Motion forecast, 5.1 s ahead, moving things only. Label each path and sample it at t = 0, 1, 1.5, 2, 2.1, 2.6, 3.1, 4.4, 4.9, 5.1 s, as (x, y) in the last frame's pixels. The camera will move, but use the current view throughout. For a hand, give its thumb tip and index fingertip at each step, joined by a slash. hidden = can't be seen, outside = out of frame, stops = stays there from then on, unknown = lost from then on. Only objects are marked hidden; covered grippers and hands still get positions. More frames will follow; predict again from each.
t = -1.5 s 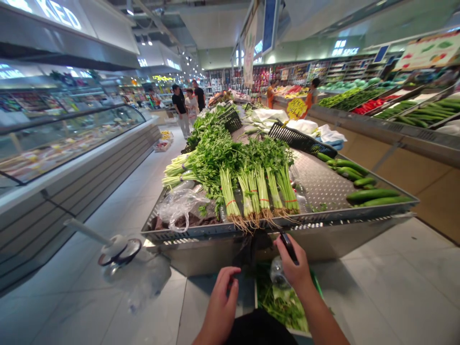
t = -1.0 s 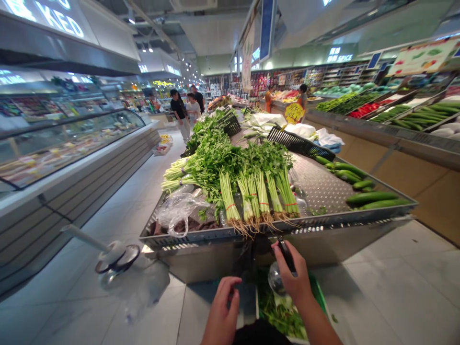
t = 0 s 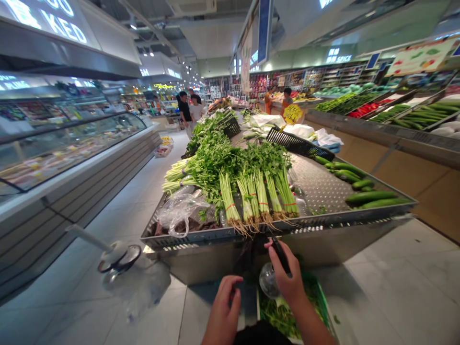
clear spray bottle with black trigger head: (274, 270) (275, 273) (274, 270) (227, 280) (215, 279) (163, 273) (145, 271) (139, 274) (136, 276) (134, 277)
left hand: (239, 289)/(244, 282) (242, 291)/(244, 283) (251, 296)/(246, 267) unknown
right hand: (272, 247)/(268, 245) (276, 251)/(270, 245) (267, 253)/(271, 244) (223, 301)/(224, 248) (217, 299)/(218, 251) (208, 264)/(210, 251) (186, 269)/(198, 261) (174, 291)/(188, 284) stops

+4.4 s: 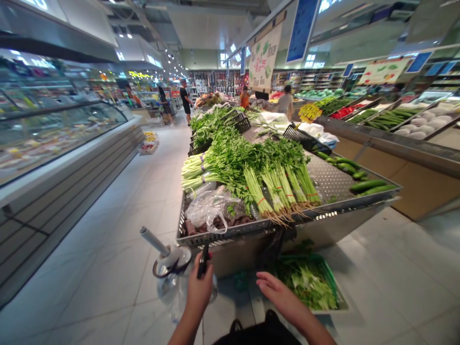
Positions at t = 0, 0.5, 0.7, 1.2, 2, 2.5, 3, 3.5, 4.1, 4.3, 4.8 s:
clear spray bottle with black trigger head: (206, 273) (204, 276) (204, 276) (209, 276) (238, 260) (267, 245) (276, 244) (298, 252) (307, 262) (309, 262) (300, 260)
left hand: (211, 259)/(208, 254) (211, 259)/(207, 256) (211, 260)/(208, 256) (216, 259)/(213, 255) (246, 242)/(242, 242) (273, 229)/(267, 229) (281, 226)/(273, 227) (300, 233)/(292, 236) (309, 242)/(302, 247) (310, 245)/(306, 249) (304, 241)/(295, 242)
right hand: (257, 281)/(253, 275) (258, 282)/(254, 277) (258, 282)/(255, 277) (261, 281)/(257, 276) (291, 233)/(288, 230) (301, 204)/(297, 201) (311, 212)/(305, 205) (320, 221)/(312, 208) (332, 221)/(321, 211) stops

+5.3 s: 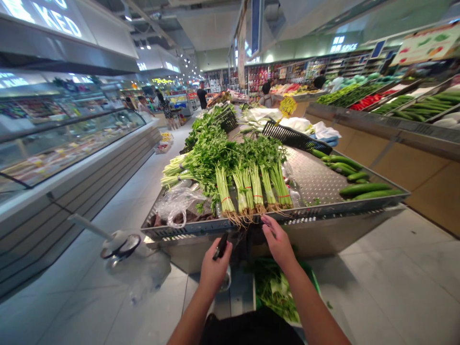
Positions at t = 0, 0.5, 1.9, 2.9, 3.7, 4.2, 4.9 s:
clear spray bottle with black trigger head: (223, 260) (233, 261) (236, 266) (219, 259) (214, 259) (218, 262) (219, 262)
left hand: (230, 243)/(230, 245) (241, 247)/(241, 248) (245, 253)/(246, 257) (228, 245)/(228, 248) (220, 245)/(221, 248) (223, 248)/(224, 251) (225, 246)/(226, 248)

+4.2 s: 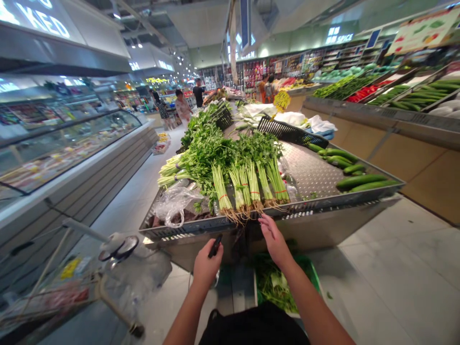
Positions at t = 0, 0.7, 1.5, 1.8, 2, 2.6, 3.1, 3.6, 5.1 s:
clear spray bottle with black trigger head: (215, 260) (216, 259) (224, 258) (214, 258) (219, 259) (221, 258) (221, 262) (228, 264) (223, 254)
left hand: (219, 245)/(220, 248) (221, 244)/(222, 245) (228, 244)/(230, 246) (219, 245)/(219, 247) (223, 245)/(224, 248) (226, 245)/(227, 247) (225, 248)/(227, 253) (235, 250)/(236, 252) (230, 240)/(229, 241)
right hand: (262, 224)/(260, 215) (258, 225)/(257, 217) (257, 224)/(255, 216) (258, 224)/(257, 217) (256, 224)/(254, 217) (257, 225)/(255, 218) (260, 226)/(257, 219) (260, 228)/(257, 221) (257, 233)/(258, 226)

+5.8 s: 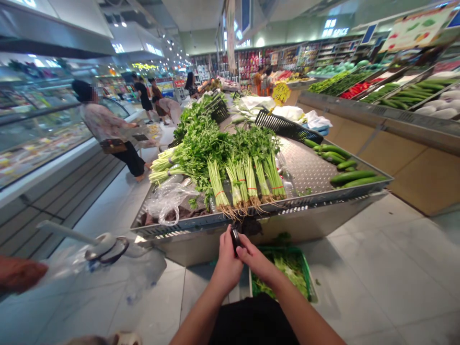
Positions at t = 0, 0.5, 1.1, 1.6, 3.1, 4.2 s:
clear spray bottle with black trigger head: (236, 249) (242, 256) (273, 247) (265, 255) (273, 249) (266, 256)
left hand: (242, 248)/(231, 225) (253, 255)/(240, 229) (232, 260)/(227, 233) (213, 247)/(212, 234) (217, 245)/(216, 236) (217, 243)/(216, 235)
right hand: (238, 247)/(230, 231) (232, 260)/(230, 234) (265, 233)/(265, 224) (259, 246)/(254, 238) (272, 239)/(267, 233) (261, 247)/(255, 240)

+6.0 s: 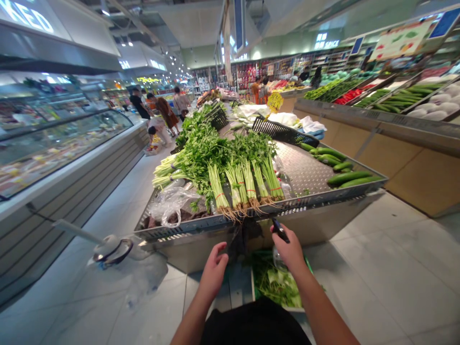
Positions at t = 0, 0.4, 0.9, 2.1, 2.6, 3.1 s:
clear spray bottle with black trigger head: (280, 246) (272, 250) (264, 247) (259, 250) hidden hidden
right hand: (273, 234)/(270, 230) (264, 237)/(260, 235) (260, 237)/(254, 230) (257, 240)/(250, 235) unknown

